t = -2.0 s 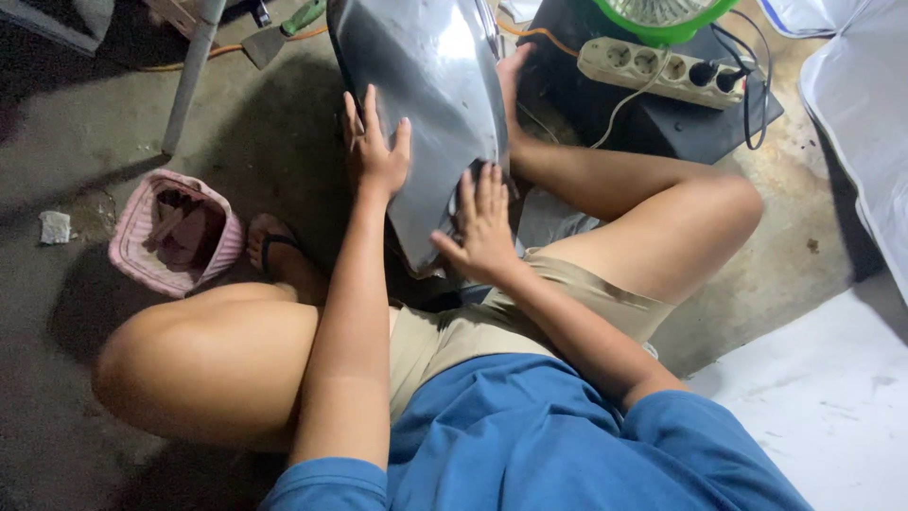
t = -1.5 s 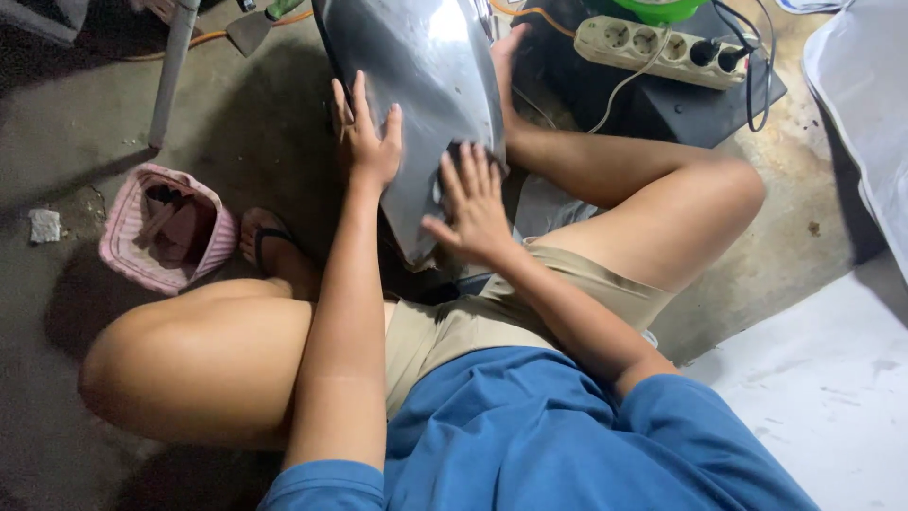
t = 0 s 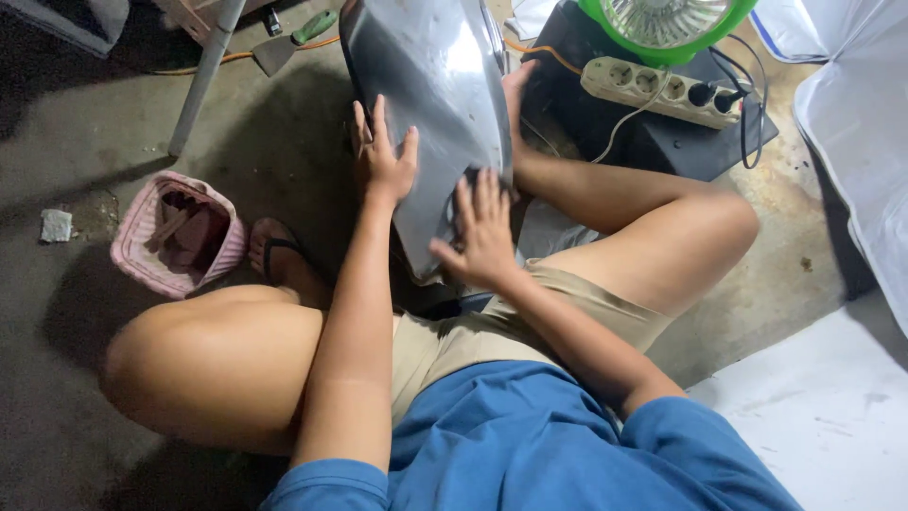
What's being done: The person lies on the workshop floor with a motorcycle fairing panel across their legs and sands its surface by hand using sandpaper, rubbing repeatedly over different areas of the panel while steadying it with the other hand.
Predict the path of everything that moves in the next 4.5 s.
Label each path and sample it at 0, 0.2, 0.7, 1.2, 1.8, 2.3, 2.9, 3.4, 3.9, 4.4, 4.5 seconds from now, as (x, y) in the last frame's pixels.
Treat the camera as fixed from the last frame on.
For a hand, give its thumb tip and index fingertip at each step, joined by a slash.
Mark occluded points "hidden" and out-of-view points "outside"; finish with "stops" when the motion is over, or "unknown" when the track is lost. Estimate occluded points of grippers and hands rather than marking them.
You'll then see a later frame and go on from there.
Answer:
dark folded sandpaper: (477, 196) (491, 168) (499, 155) (485, 175) (474, 183) (483, 151) (476, 178) (467, 200) (498, 180) (498, 173) (476, 213)
right hand: (427, 247)/(460, 179) (442, 204)/(475, 146) (462, 172)/(489, 129) (438, 214)/(471, 158) (431, 223)/(451, 168) (441, 182)/(467, 132) (428, 220)/(457, 162) (425, 248)/(441, 190) (455, 211)/(490, 158) (443, 209)/(488, 157) (429, 254)/(464, 193)

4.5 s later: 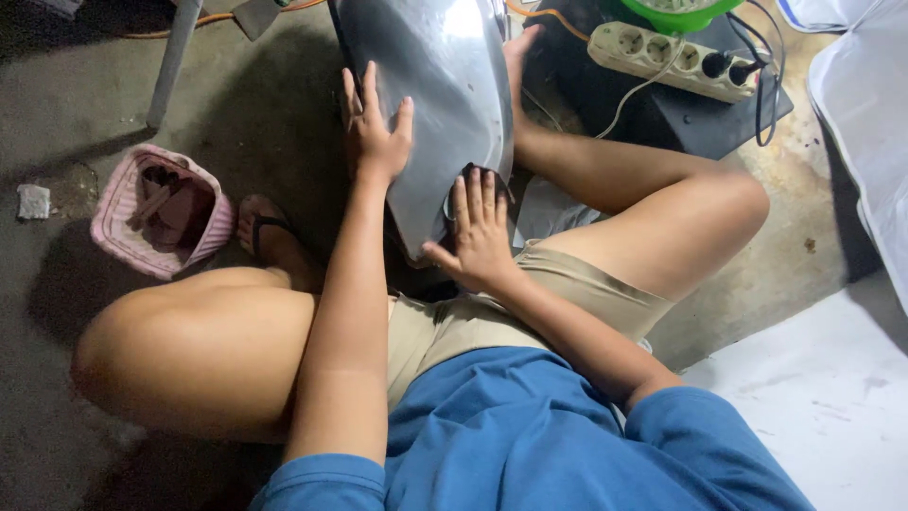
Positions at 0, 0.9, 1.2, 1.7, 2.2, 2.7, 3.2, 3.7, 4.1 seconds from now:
dark folded sandpaper: (478, 192) (503, 150) (477, 168) (493, 130) (476, 154) (461, 184) (470, 163) (491, 134) (487, 139)
right hand: (429, 234)/(467, 171) (452, 178)/(498, 129) (432, 207)/(460, 149) (448, 162)/(472, 108) (426, 198)/(452, 133) (413, 248)/(428, 177) (422, 213)/(437, 148) (435, 180)/(468, 121) (443, 171)/(469, 118)

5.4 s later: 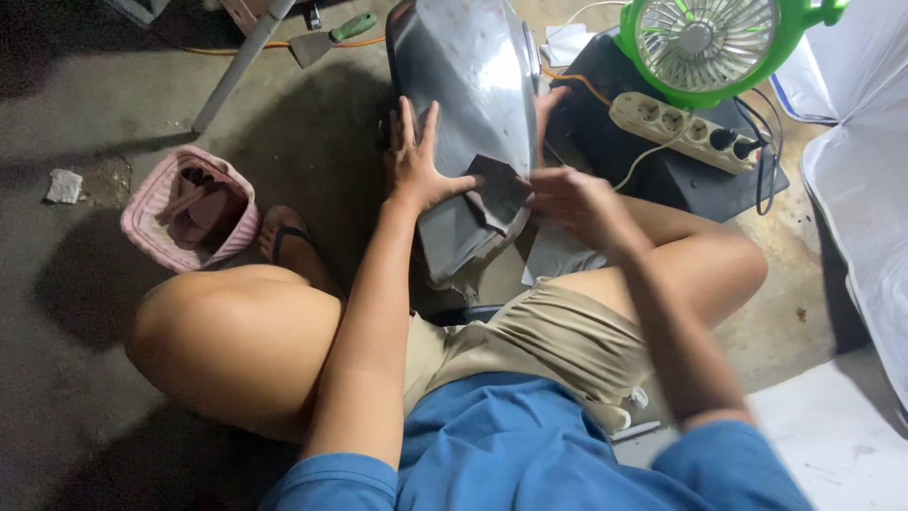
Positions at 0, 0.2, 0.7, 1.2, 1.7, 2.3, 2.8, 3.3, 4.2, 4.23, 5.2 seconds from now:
dark folded sandpaper: (497, 190) (502, 191) (504, 189) (502, 186) (499, 187) (501, 187) (507, 178) (486, 215) (490, 215) (497, 208) (523, 160)
left hand: (476, 183)/(436, 104) (478, 180)/(436, 100) (480, 181)/(435, 100) (480, 178)/(435, 99) (478, 179)/(433, 101) (479, 182)/(434, 102) (456, 154)/(425, 106) (458, 150)/(421, 102) (447, 145)/(411, 102) stops
right hand: (571, 173)/(539, 171) (681, 306)/(666, 325) (667, 479)/(660, 480) (689, 483)/(687, 483) (634, 434)/(639, 437) (510, 259)/(491, 223) (463, 211)/(488, 162) (439, 263)/(464, 204) (444, 258)/(476, 207) (451, 245)/(484, 196) (472, 192)/(511, 148)

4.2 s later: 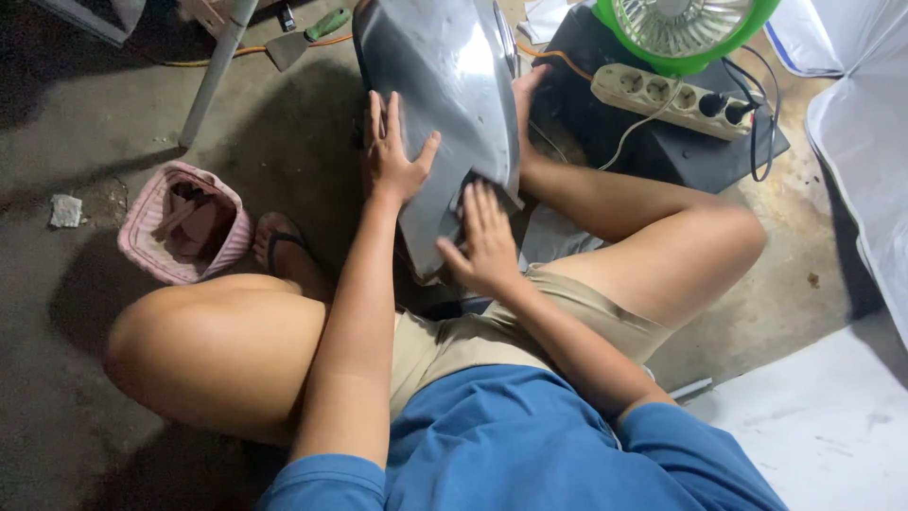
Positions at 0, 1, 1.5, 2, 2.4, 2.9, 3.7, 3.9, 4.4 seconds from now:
dark folded sandpaper: (487, 199) (511, 146) (514, 152) (512, 159) (512, 145) (507, 159) (511, 158) (508, 187) (514, 183)
right hand: (442, 240)/(472, 187) (461, 184)/(498, 135) (462, 196)/(497, 141) (460, 211)/(496, 149) (458, 199)/(494, 134) (456, 214)/(490, 149) (459, 217)/(492, 150) (463, 247)/(492, 179) (473, 240)/(499, 178)

